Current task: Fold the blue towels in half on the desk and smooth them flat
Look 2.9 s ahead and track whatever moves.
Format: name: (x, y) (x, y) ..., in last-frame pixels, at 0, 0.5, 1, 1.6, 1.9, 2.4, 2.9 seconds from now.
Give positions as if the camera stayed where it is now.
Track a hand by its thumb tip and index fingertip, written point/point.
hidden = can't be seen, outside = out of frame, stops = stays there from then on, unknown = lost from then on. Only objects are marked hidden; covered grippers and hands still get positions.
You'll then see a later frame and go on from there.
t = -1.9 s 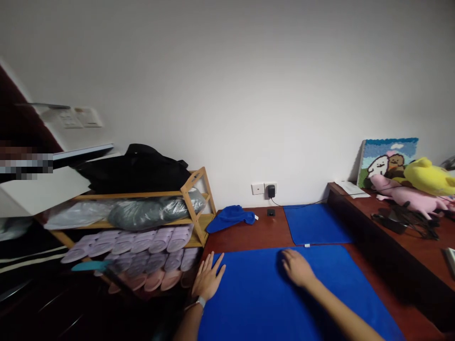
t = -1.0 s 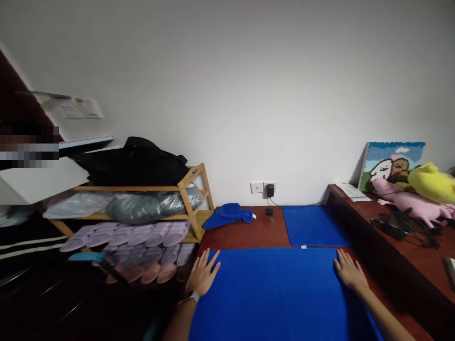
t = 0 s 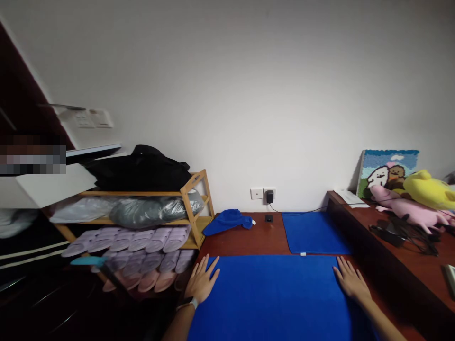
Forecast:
left hand: (218, 269)/(218, 256) (219, 300)/(221, 281) (217, 305)/(216, 284) outside/(199, 321) outside/(199, 320) (213, 281)/(213, 268) (220, 268)/(217, 255)
right hand: (335, 270)/(338, 258) (262, 299)/(265, 277) (332, 310)/(334, 289) (373, 335)/(361, 311) (350, 306)/(350, 289) (330, 269)/(330, 257) (331, 278)/(328, 265)

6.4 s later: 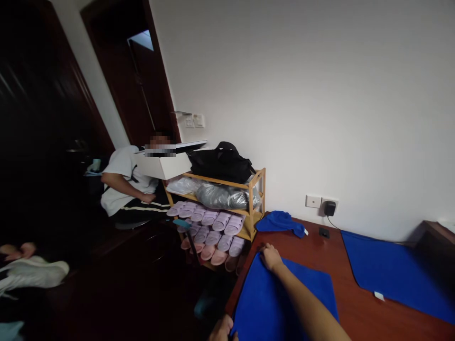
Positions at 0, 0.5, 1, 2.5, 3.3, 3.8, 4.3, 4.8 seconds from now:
blue towel: (283, 305) (303, 327) outside outside (336, 318) (346, 333) stops
right hand: (262, 256)/(259, 253) (298, 261)/(296, 255) outside/(445, 288) (406, 262)/(396, 257) (351, 326)/(342, 300) (367, 325)/(364, 303) (359, 301)/(363, 287) (357, 301)/(360, 287)

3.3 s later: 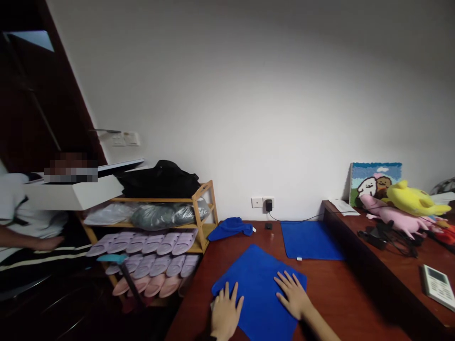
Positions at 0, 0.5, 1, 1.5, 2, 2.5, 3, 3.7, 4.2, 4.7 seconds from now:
blue towel: (259, 289) (259, 299) stops
left hand: (240, 299)/(236, 285) (260, 296)/(260, 280) (261, 298)/(258, 280) (284, 274)/(285, 263) (245, 271)/(242, 260) (245, 269)/(240, 258) (285, 277)/(283, 265) (244, 274)/(238, 263) (272, 285)/(267, 270) (244, 295)/(236, 280)
right hand: (277, 294)/(274, 278) (289, 289)/(290, 274) (285, 274)/(290, 262) (285, 275)/(290, 264) (285, 274)/(290, 263) (284, 271)/(290, 260) (285, 273)/(290, 262) (287, 278)/(292, 267) (288, 287)/(292, 274) (288, 288)/(293, 274)

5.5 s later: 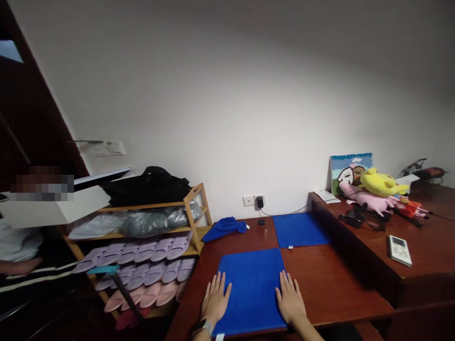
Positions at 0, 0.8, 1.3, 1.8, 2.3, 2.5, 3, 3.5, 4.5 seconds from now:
left hand: (231, 283)/(223, 271) (237, 298)/(230, 283) (229, 302)/(222, 287) (271, 297)/(269, 278) (228, 303)/(223, 286) (227, 306)/(221, 288) (224, 307)/(221, 287) (254, 273)/(252, 260) (233, 263)/(227, 255)

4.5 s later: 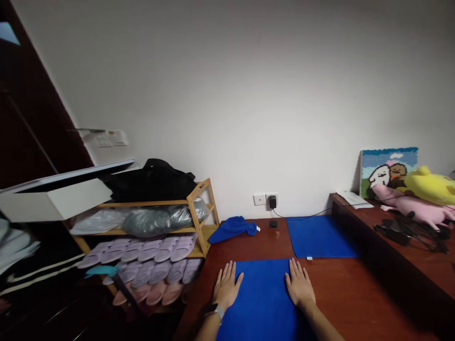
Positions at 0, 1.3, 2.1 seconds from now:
left hand: (241, 273)/(235, 262) (248, 273)/(240, 261) (243, 306)/(234, 287)
right hand: (286, 273)/(290, 261) (287, 273)/(291, 260) (288, 283)/(290, 267)

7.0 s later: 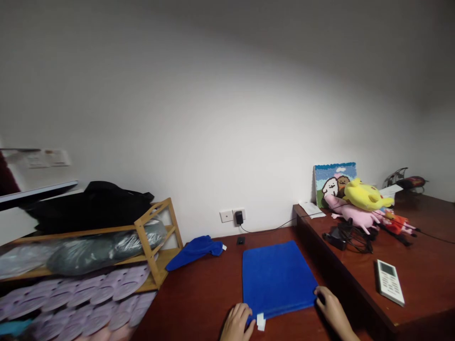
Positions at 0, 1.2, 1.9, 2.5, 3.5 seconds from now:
blue towel: (276, 276) (291, 258) (288, 255) stops
blue towel: (196, 251) (196, 251) (192, 256) (200, 313) outside
left hand: (250, 318)/(253, 318) (165, 336)/(172, 316) (161, 340)/(171, 319) outside outside
right hand: (318, 298)/(314, 296) (280, 263)/(282, 255) (212, 270)/(209, 270) outside outside/(223, 334)

